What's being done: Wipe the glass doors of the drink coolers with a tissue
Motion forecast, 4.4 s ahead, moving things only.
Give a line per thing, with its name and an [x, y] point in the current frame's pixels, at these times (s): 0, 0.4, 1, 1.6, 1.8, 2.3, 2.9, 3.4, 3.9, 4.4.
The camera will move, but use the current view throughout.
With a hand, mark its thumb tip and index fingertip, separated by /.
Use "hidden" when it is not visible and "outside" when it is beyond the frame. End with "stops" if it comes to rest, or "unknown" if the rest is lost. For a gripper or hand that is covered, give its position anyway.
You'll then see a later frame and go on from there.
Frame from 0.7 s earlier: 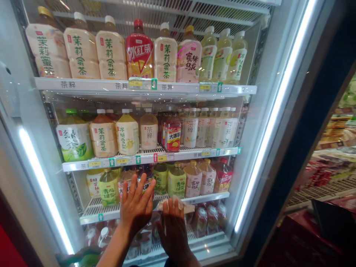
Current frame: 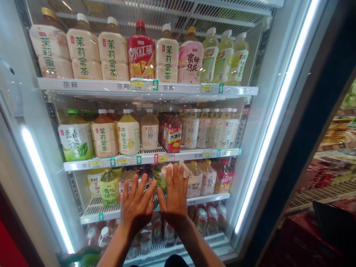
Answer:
white tissue: [175, 171] [176, 187] [173, 178] [176, 187] [178, 205] [176, 204] [174, 190] [175, 195] [183, 197] [182, 201]
right hand: [160, 190]/[169, 173] [159, 203]/[168, 187] [158, 196]/[167, 179] [160, 204]/[167, 189] [160, 213]/[165, 198] [158, 215]/[163, 198] [159, 203]/[164, 187] [160, 206]/[165, 191] [167, 205]/[174, 191] [166, 209]/[172, 195]

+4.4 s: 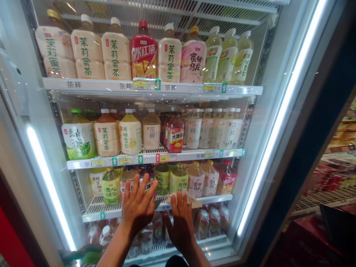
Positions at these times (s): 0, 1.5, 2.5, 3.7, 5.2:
white tissue: [184, 201] [175, 185] [184, 169] [179, 171] [189, 197]
right hand: [167, 209]/[173, 194] [160, 203]/[166, 185] [167, 186]/[175, 168] [165, 187]/[171, 170] [172, 205]/[178, 191]

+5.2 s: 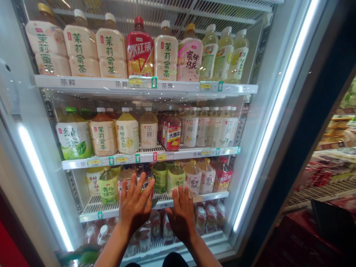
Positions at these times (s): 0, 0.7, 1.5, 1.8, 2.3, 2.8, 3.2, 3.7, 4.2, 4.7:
white tissue: [186, 196] [182, 192] [178, 195] [177, 200] [176, 208] [176, 202] [174, 182] [176, 199] [174, 205] [174, 206]
left hand: [148, 193]/[154, 181] [148, 193]/[153, 181] [150, 198]/[153, 186] stops
right hand: [170, 204]/[175, 190] [167, 202]/[170, 189] [163, 206]/[163, 190] [163, 209]/[165, 196] [162, 217]/[162, 203] [161, 213]/[162, 198] [161, 200]/[164, 183] [161, 212]/[161, 196] [162, 216]/[162, 201] [162, 218]/[160, 204]

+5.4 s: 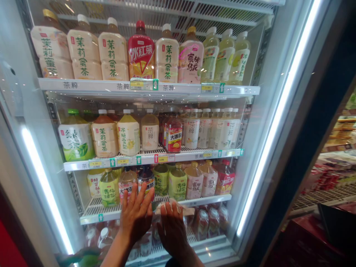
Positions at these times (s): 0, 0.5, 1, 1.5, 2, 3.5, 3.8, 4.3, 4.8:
white tissue: [175, 209] [174, 198] [173, 189] [173, 204] [174, 209] [171, 182] [170, 204] [167, 201] [167, 193]
left hand: [150, 202]/[153, 189] [150, 202]/[153, 189] [151, 203]/[153, 190] [150, 202]/[153, 189] [149, 202]/[153, 189] [145, 198]/[149, 184] [144, 193]/[147, 180] stops
right hand: [162, 219]/[161, 204] [158, 212]/[160, 195] [157, 204]/[159, 186] [158, 219]/[158, 201] [160, 221]/[158, 205] [157, 197]/[157, 180] [158, 213]/[154, 198] [154, 215]/[151, 199] [153, 208]/[151, 192]

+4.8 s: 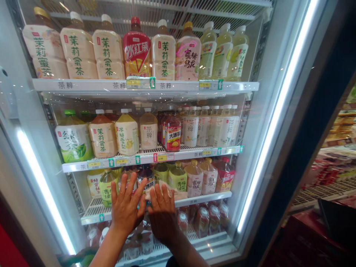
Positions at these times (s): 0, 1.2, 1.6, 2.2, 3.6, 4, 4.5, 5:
white tissue: [166, 192] [165, 189] [167, 212] [167, 203] [167, 193] [169, 196] [171, 208] [171, 209]
left hand: [143, 192]/[146, 180] [143, 199]/[145, 187] [142, 199]/[145, 187] [145, 203]/[144, 190] stops
right hand: [153, 207]/[150, 191] [150, 205]/[149, 187] [154, 228]/[149, 213] [152, 216]/[147, 201] [153, 208]/[152, 190] [154, 211]/[153, 194] [158, 223]/[154, 207] [158, 224]/[152, 211]

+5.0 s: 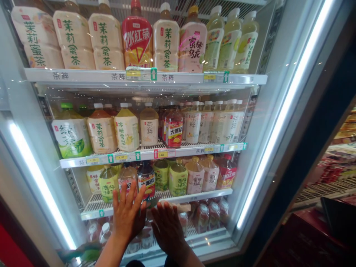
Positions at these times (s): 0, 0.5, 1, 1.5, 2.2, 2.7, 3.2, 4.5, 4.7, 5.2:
white tissue: [172, 207] [172, 200] [172, 184] [173, 184] [170, 180] [172, 187] [171, 188] [194, 176] [188, 147] [188, 165]
left hand: [144, 200]/[144, 188] [145, 200]/[145, 188] [144, 199]/[145, 188] [145, 200]/[145, 188] [145, 200]/[144, 188] [145, 199]/[145, 187] [145, 200]/[145, 187] [182, 193]/[194, 175] [182, 173]/[190, 150] [176, 170]/[177, 172]
right hand: [158, 221]/[152, 208] [153, 213]/[149, 198] [157, 197]/[156, 180] [156, 197]/[155, 179] [151, 196]/[152, 177] [153, 199]/[158, 180] [156, 200]/[164, 183] [198, 174]/[212, 157] stops

